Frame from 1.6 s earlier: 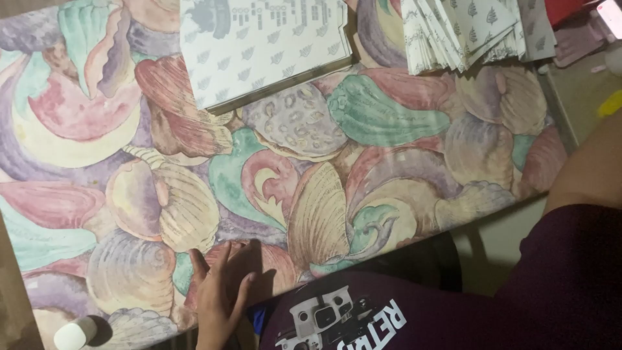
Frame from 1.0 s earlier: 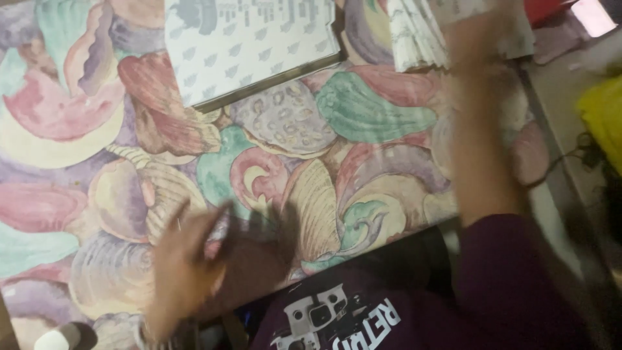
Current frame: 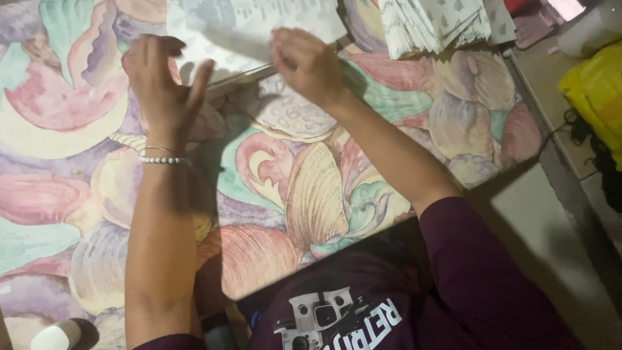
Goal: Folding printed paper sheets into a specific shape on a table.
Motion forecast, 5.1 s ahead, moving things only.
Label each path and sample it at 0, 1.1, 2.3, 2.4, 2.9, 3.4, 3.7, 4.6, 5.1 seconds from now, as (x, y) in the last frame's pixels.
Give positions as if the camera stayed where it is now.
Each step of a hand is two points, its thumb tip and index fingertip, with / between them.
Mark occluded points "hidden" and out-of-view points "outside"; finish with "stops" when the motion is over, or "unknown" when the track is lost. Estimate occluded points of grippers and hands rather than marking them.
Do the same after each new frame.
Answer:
white printed paper sheet: (248, 24) (256, 20) (250, 26) (250, 24) (294, 184) (300, 207) (310, 202) (316, 205) (311, 208)
left hand: (211, 60)/(185, 48) (227, 63)/(211, 50) (225, 54)/(226, 63) (233, 53)/(223, 54) (210, 194)/(219, 185) (249, 234)/(243, 211) (250, 239)/(224, 212) (233, 245)/(238, 234) (227, 243)/(234, 230)
right hand: (276, 51)/(270, 45) (269, 53)/(254, 41) (266, 67)/(264, 3) (267, 63)/(261, 11) (317, 225)/(299, 218) (358, 192)/(410, 136) (363, 182)/(413, 132) (362, 195)/(416, 137) (365, 191)/(414, 146)

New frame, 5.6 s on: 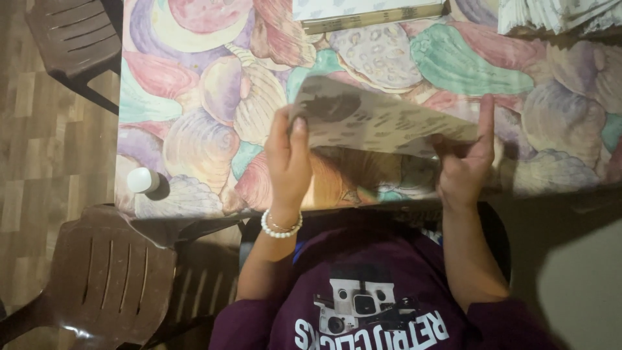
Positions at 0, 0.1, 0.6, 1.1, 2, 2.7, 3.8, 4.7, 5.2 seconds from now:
white printed paper sheet: (377, 121) (379, 118) (378, 122) (376, 118) (364, 118) (358, 134) (350, 134) (347, 131) (365, 132)
left hand: (297, 121)/(309, 112) (295, 121)/(308, 119) (297, 126)/(306, 122) (301, 122)/(312, 120) (303, 127)/(310, 125) (305, 82)/(314, 87) (306, 94)/(295, 102) (279, 80)/(283, 74) (321, 111)/(322, 82)
right hand: (429, 133)/(498, 99) (428, 134)/(499, 98) (420, 132)/(468, 97) (455, 103)/(472, 85) (402, 91)/(407, 90) (352, 81)/(352, 85) (379, 88)/(337, 86) (367, 83)/(330, 86) (399, 87)/(392, 96)

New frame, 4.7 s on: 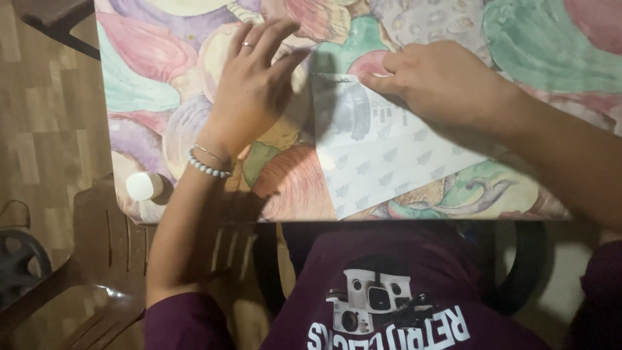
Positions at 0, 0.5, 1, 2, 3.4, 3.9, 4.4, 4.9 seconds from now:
white printed paper sheet: (384, 141) (406, 138) (403, 141) (406, 137) stops
left hand: (302, 69)/(308, 62) (352, 107)/(358, 70) (338, 110)/(368, 74) (360, 112)/(390, 75) (418, 112)/(443, 73) (418, 110)/(437, 78) (414, 111)/(442, 78) (387, 105)/(399, 74)
right hand: (419, 79)/(367, 76) (460, 82)/(448, 93) (491, 92)/(423, 71) (498, 89)/(476, 83) (517, 100)/(481, 83) (521, 97)/(479, 84) (519, 88)/(500, 70) (523, 106)/(475, 81)

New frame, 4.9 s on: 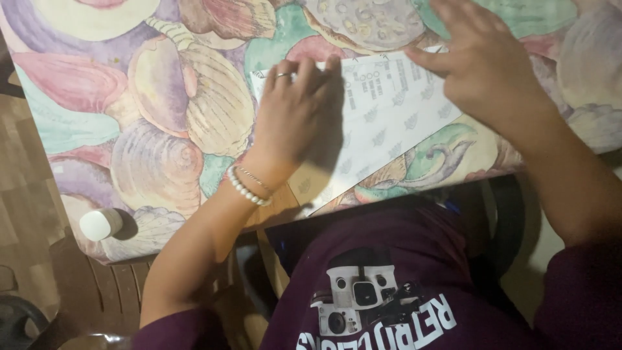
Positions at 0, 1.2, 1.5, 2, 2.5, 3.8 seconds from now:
white printed paper sheet: (354, 119) (346, 122) (345, 126) (351, 120) (343, 115) (376, 131)
left hand: (327, 94)/(330, 60) (292, 99)/(296, 79) (316, 103)/(320, 71) (325, 78)/(325, 54) (369, 68)/(371, 57) (291, 151)/(302, 132)
right hand: (457, 67)/(406, 52) (368, 78)/(331, 56) (372, 75)/(353, 62) (457, 60)/(436, 57) (455, 52)/(439, 56) (393, 158)/(459, 77)

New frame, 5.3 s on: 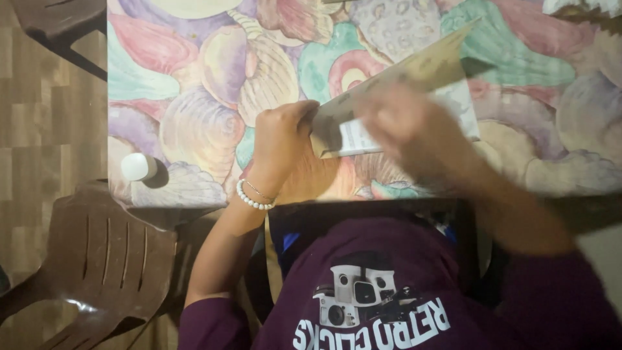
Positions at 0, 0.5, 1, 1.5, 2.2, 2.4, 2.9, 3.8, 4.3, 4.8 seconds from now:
white printed paper sheet: (398, 102) (415, 111) (420, 116) (417, 110) (412, 121) stops
left hand: (310, 113)/(318, 106) (321, 136)/(328, 133) (331, 153)/(334, 154) (329, 153)/(331, 151) (324, 156)/(332, 150) (325, 163)/(336, 158) (328, 160)/(338, 156) (333, 161)/(340, 161) (330, 157)/(339, 158) (340, 157)/(339, 156)
right hand: (369, 126)/(365, 115) (352, 180)/(352, 159) (373, 169)/(369, 155) (360, 151)/(354, 135) (359, 157)/(355, 141) (359, 156)/(356, 142) (376, 153)/(377, 148) (379, 153)/(378, 145) (392, 151)/(387, 149) (427, 148)/(420, 147)

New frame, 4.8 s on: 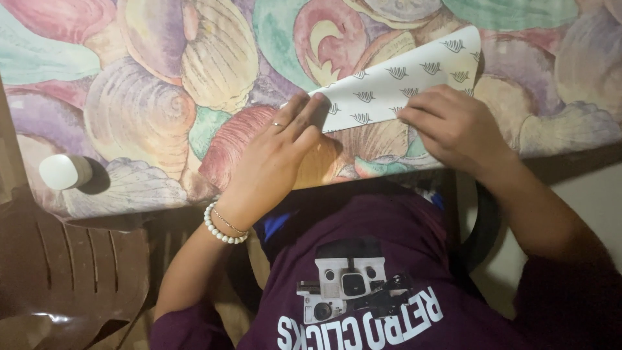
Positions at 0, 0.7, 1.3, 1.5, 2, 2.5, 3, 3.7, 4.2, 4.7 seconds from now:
left hand: (312, 138)/(311, 137) (297, 133)/(300, 144) (309, 139)/(315, 125) (302, 141)/(310, 130) (310, 140)/(323, 137) (331, 136)/(345, 122) (329, 130)/(341, 123) (321, 134)/(332, 130) (320, 143)/(333, 129) (350, 153)/(328, 140)
right hand: (410, 116)/(403, 115) (441, 109)/(432, 107) (340, 125)/(334, 81) (368, 103)/(366, 76) (443, 60)/(459, 33) (417, 115)/(400, 115) (447, 104)/(432, 108) (451, 113)/(434, 110) (434, 124)/(417, 117) (373, 124)/(363, 86)

